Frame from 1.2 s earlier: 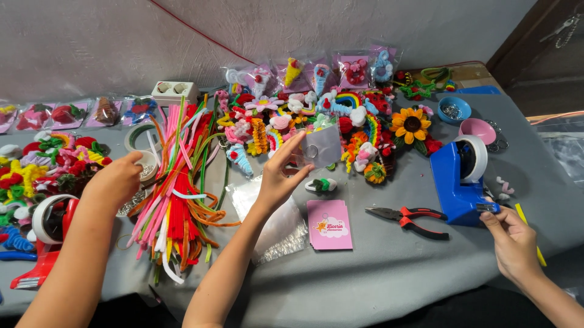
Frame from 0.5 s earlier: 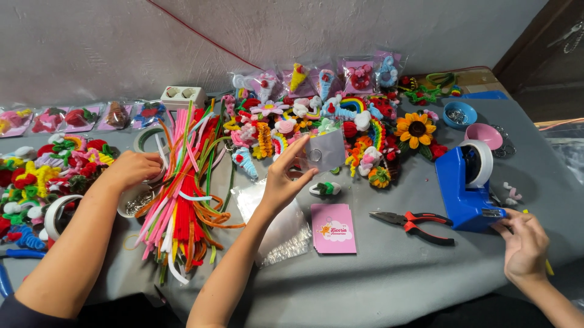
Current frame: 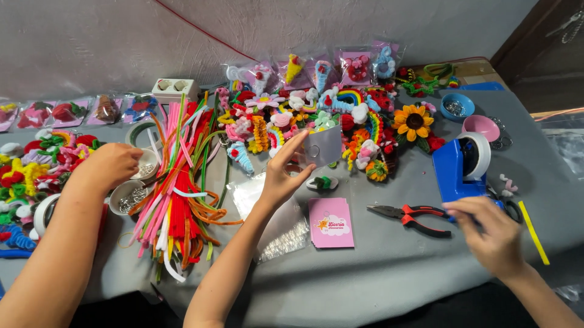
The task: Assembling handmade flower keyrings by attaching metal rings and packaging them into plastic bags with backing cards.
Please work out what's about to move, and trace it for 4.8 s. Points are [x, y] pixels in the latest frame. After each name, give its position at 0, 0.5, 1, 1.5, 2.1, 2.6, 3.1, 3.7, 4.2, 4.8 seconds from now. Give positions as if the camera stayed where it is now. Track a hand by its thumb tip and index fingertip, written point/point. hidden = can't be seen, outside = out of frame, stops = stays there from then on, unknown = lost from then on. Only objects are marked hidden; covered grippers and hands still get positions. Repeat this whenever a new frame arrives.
yellow flower keyring on a backing card: [320, 147] [318, 151] [312, 151] [319, 149] [324, 148] [324, 151] [324, 155] [315, 156] [311, 155] [285, 126]
left hand: [316, 166]/[306, 133] [314, 168]/[307, 134] [314, 168]/[309, 136] [312, 166]/[303, 131] [313, 160]/[298, 127] [309, 159]/[278, 122] [317, 160]/[308, 149] [291, 152]/[293, 138] [290, 146]/[292, 128] [288, 138]/[278, 125]
right hand: [453, 214]/[448, 208] [331, 174]/[329, 128] [314, 156]/[306, 121] [316, 152]/[331, 109] [311, 163]/[347, 112] [313, 161]/[348, 116] [310, 169]/[331, 131] [328, 156]/[310, 154] [332, 160]/[327, 142] [333, 156]/[345, 133]

